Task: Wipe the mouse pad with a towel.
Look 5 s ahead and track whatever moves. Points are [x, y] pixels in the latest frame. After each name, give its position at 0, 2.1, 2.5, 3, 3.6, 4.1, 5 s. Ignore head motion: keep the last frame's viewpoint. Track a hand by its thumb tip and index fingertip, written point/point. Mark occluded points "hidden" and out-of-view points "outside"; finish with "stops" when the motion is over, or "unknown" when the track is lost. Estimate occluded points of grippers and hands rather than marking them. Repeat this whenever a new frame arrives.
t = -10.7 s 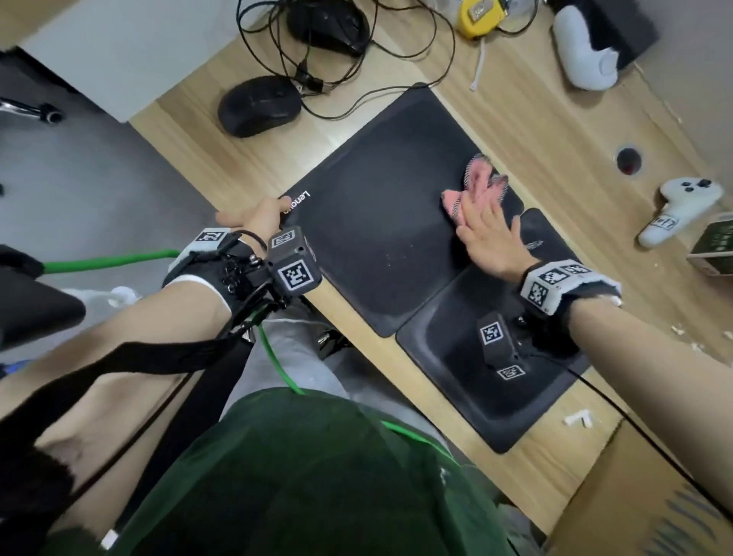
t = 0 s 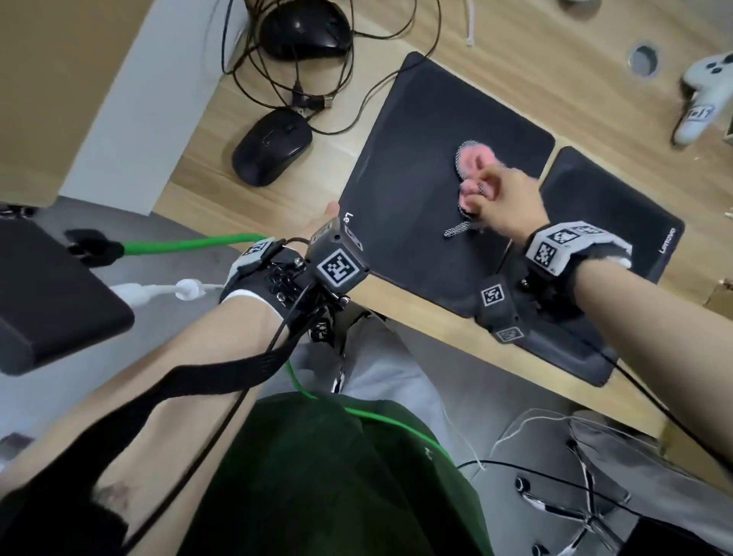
pink towel: [474, 178] [491, 173] [517, 165] [455, 268] [522, 149] [509, 185] [557, 313]
right hand: [466, 201]/[464, 189] [484, 196]/[480, 188] [500, 172]/[504, 172] [448, 273]/[452, 267] [514, 150]/[517, 149] [492, 183]/[502, 185] [542, 333]/[552, 307]

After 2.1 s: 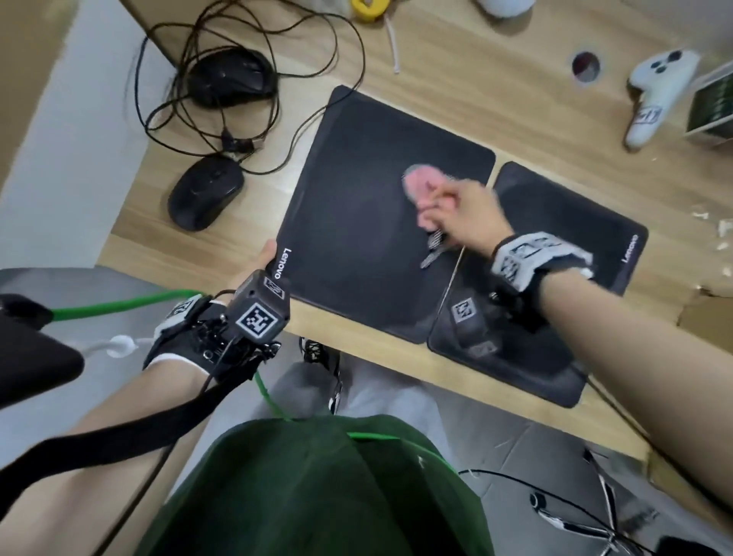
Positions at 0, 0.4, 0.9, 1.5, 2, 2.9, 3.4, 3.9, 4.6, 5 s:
pink towel: [427, 197] [453, 187] [400, 295] [462, 169] [450, 207] [511, 335] [516, 262] [521, 171] [506, 193] [607, 244]
black Lenovo mouse pad: [536, 281] [536, 281] [536, 281] [536, 281] [536, 281] [536, 281] [536, 281] [536, 281] [536, 281] [555, 304]
right hand: [422, 221]/[420, 212] [436, 195]/[442, 194] [393, 301]/[400, 293] [455, 170]/[457, 169] [430, 207]/[445, 206] [494, 357]/[507, 327] [507, 274]/[521, 255] [508, 180]/[524, 166] [494, 204]/[512, 193] [595, 244]/[613, 238]

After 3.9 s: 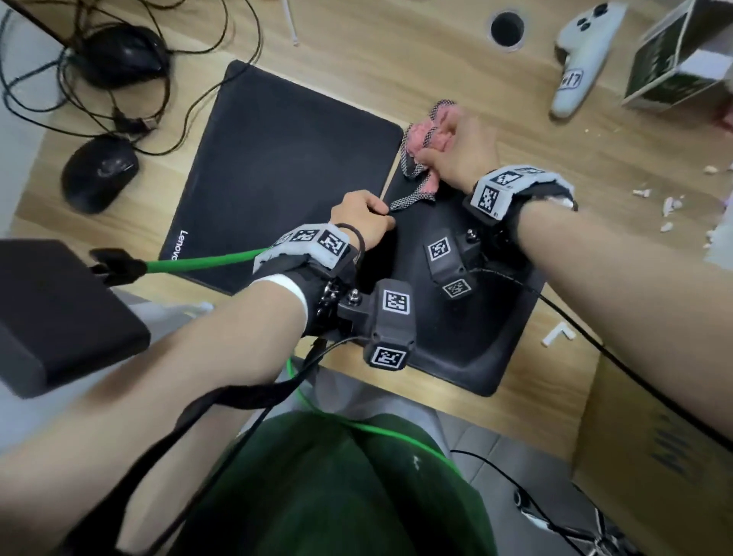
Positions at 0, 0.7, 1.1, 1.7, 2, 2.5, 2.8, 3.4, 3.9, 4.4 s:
pink towel: [428, 146] [412, 170] [534, 225] [465, 195] [431, 190] [474, 229] [434, 264] [374, 268] [472, 339] [415, 325]
black Lenovo mouse pad: [458, 264] [458, 264] [484, 292] [460, 281] [442, 274] stops
left hand: [394, 219]/[388, 213] [377, 242]/[383, 227] [411, 259]/[390, 231] [386, 247]/[396, 221] [384, 253]/[394, 222] [377, 233]/[389, 219] [377, 227]/[390, 215] [380, 229]/[393, 216] [378, 232]/[391, 220] [378, 237]/[391, 226]
right hand: [414, 156]/[433, 141] [399, 182]/[418, 170] [518, 225]/[543, 218] [450, 203]/[470, 199] [421, 195]/[445, 185] [464, 232]/[487, 230] [419, 273]/[441, 262] [363, 287]/[378, 275] [450, 334]/[474, 340] [392, 333]/[422, 324]

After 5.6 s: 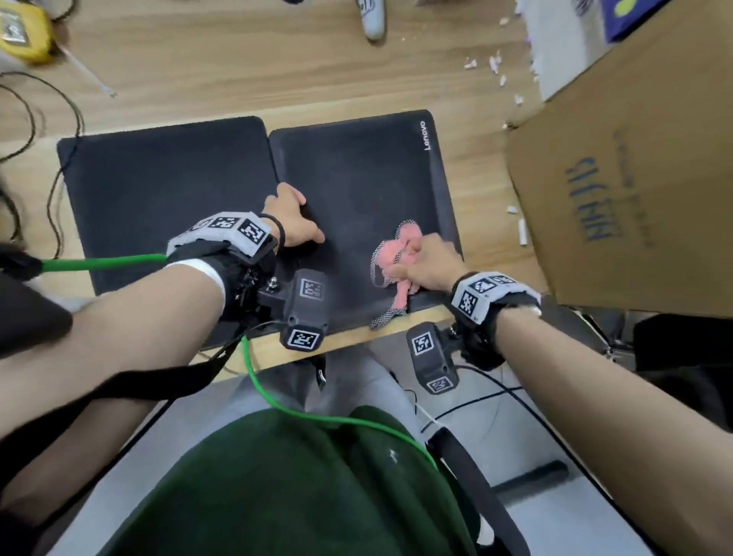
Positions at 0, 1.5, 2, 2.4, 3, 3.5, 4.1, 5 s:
pink towel: [396, 261] [330, 247] [293, 159] [365, 171] [305, 247] [420, 284] [375, 166] [449, 290]
black Lenovo mouse pad: [366, 221] [366, 221] [366, 221] [366, 221] [366, 221] [400, 206] [402, 200] [407, 206]
left hand: [327, 235]/[302, 204] [286, 223]/[304, 207] [283, 225]/[286, 205] [287, 212]/[292, 197] [289, 219]/[290, 203] [302, 217]/[294, 206] [296, 211]/[303, 208] [318, 226]/[307, 212]
right hand: [385, 269]/[408, 254] [325, 255]/[343, 240] [284, 167]/[300, 159] [351, 181]/[372, 169] [302, 285]/[311, 266] [400, 293]/[423, 288] [360, 172]/[382, 160] [434, 292]/[459, 287]

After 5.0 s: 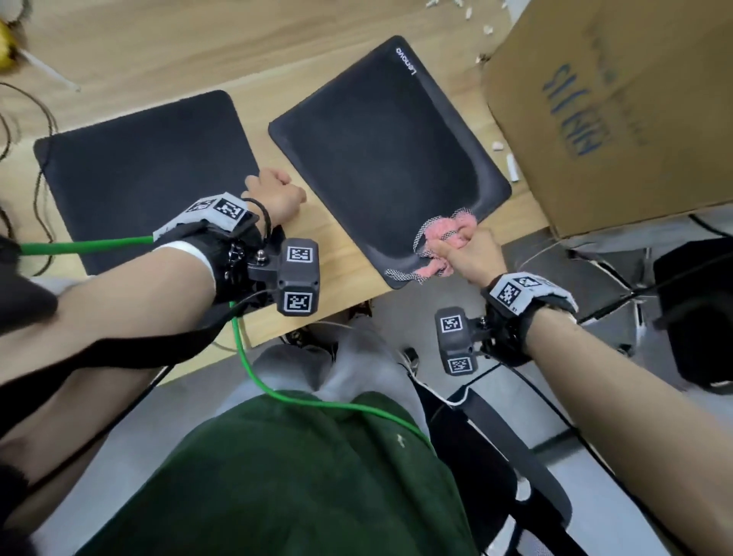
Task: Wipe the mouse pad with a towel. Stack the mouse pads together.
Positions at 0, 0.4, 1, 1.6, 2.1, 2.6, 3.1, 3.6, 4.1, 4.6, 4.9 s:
pink towel: [444, 240] [432, 232] [390, 222] [389, 84] [429, 214] [400, 221] [387, 84] [331, 130] [231, 64] [197, 34] [197, 34]
black Lenovo mouse pad: [152, 201] [152, 201] [152, 201] [152, 201] [152, 201] [152, 201] [152, 201] [152, 201] [152, 201] [154, 220] [136, 237]
black Lenovo mouse pad: [389, 161] [382, 156] [342, 148] stops
left hand: [301, 191]/[289, 181] [308, 194]/[293, 184] [340, 180]/[343, 169] [334, 185]/[331, 168] [346, 182]/[340, 176] [341, 182]/[347, 179] [337, 176]/[343, 174] [309, 177]/[313, 168] [89, 220]/[106, 217] [87, 239]/[69, 249] [57, 268]/[36, 280]
right hand: [429, 242]/[455, 237] [416, 235]/[440, 226] [383, 224]/[395, 215] [382, 85]/[391, 75] [426, 216]/[440, 198] [395, 228]/[407, 215] [373, 86]/[393, 88] [319, 130]/[330, 115] [197, 39]/[207, 56] [236, 196]/[240, 196] [219, 191]/[240, 179]

